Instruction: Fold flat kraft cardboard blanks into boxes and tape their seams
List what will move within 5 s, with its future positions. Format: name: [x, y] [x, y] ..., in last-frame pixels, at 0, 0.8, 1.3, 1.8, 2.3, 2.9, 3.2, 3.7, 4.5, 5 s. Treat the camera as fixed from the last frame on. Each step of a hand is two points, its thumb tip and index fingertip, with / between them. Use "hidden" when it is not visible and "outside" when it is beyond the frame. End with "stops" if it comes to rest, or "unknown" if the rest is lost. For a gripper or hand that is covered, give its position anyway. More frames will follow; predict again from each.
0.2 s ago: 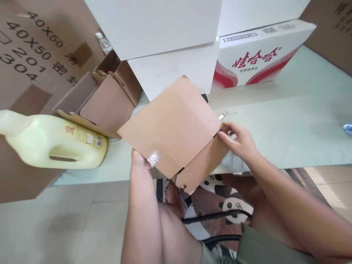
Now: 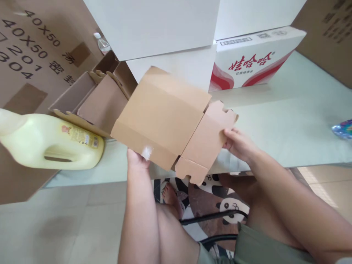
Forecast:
kraft cardboard box blank: [172, 125] outside [302, 41] stops
right hand: [220, 130]/[220, 131] outside [215, 105]/[214, 100] [194, 109]/[190, 105] [206, 128]/[202, 121] [207, 132]/[203, 127] stops

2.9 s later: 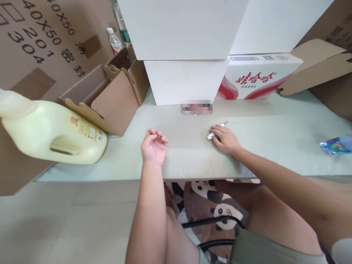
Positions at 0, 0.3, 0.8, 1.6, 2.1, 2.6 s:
left hand: [158, 136]/[152, 134] [159, 137]/[152, 136] [160, 133]/[152, 133] [168, 128]/[161, 128] [167, 129]/[159, 130] [160, 129]/[153, 130]

